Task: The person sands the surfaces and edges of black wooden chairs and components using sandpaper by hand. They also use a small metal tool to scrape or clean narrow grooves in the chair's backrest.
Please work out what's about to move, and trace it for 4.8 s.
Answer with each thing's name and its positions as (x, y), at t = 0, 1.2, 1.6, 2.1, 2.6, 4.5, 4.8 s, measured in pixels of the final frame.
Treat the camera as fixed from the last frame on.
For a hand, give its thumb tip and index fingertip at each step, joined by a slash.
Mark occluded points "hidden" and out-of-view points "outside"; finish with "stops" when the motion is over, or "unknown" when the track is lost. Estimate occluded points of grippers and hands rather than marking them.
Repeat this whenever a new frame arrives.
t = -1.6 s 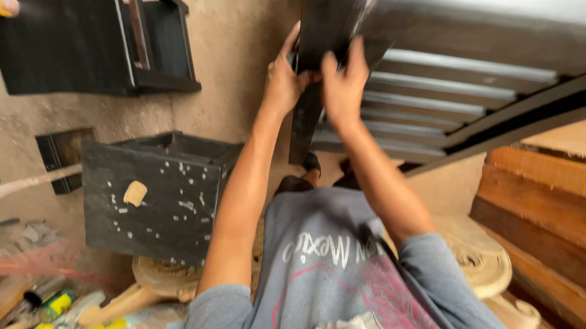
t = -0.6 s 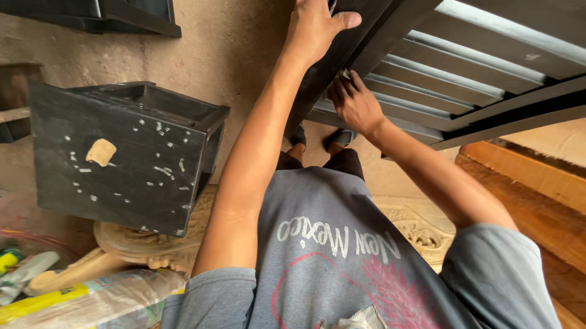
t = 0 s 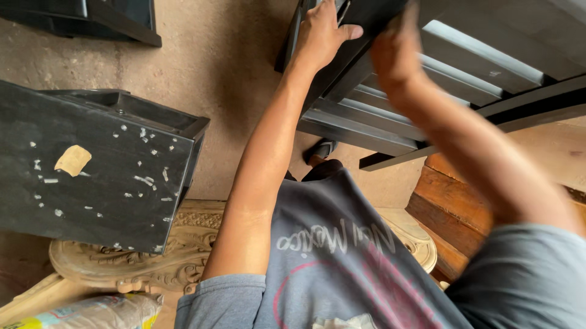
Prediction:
black wooden armchair with slatted back: (426, 73) (552, 103) (544, 149) (459, 162) (447, 176) (501, 180) (501, 180)
folded grey and yellow sandpaper: (342, 11) (388, 36) (362, 174) (357, 196) (361, 196) (379, 208) (374, 192)
worn grey and yellow sandpaper piece: hidden outside outside (572, 215) (458, 193) (486, 200) (490, 199)
left hand: (362, 31)/outside (416, 36)/outside (375, 159)/(364, 137) (358, 186)/(368, 163) (367, 193)/(378, 169) (405, 202)/(388, 179) (392, 196)/(385, 177)
right hand: (386, 53)/(396, 39) outside outside (562, 227)/(577, 224) (454, 200)/(451, 191) (485, 212)/(470, 201) (470, 207)/(484, 200)

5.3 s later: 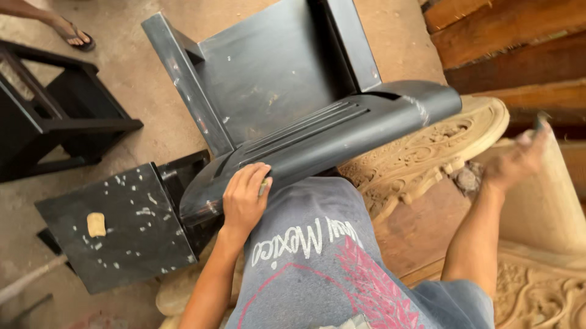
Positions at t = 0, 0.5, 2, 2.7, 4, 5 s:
black wooden armchair with slatted back: (293, 110) (253, 128) (281, 116) (268, 122) (336, 160) (339, 187)
folded grey and yellow sandpaper: (264, 186) (296, 182) (282, 154) (296, 157) hidden hidden
worn grey and yellow sandpaper piece: (540, 123) hidden (452, 136) (474, 77) (353, 23) (297, 81)
left hand: (267, 175)/(262, 163) (304, 181)/(299, 160) (291, 146)/(286, 148) (305, 152)/(296, 156) (431, 163)/(429, 183) (430, 191)/(443, 207)
right hand: (528, 140)/(539, 126) (406, 145)/(404, 137) (456, 128)/(452, 127) (486, 74)/(484, 58) (335, 13)/(345, 23) (299, 98)/(304, 88)

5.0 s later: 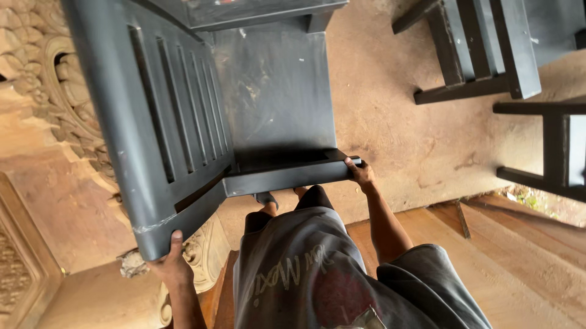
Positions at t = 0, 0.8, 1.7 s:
black wooden armchair with slatted back: (233, 114) (257, 93) (275, 123)
worn grey and yellow sandpaper piece: (359, 164) (372, 182) (399, 210)
left hand: (179, 232)/(154, 227) (169, 170)/(139, 162) (176, 187)/(152, 184)
right hand: (346, 156)/(347, 160) (361, 175)/(362, 181) (388, 200)/(392, 212)

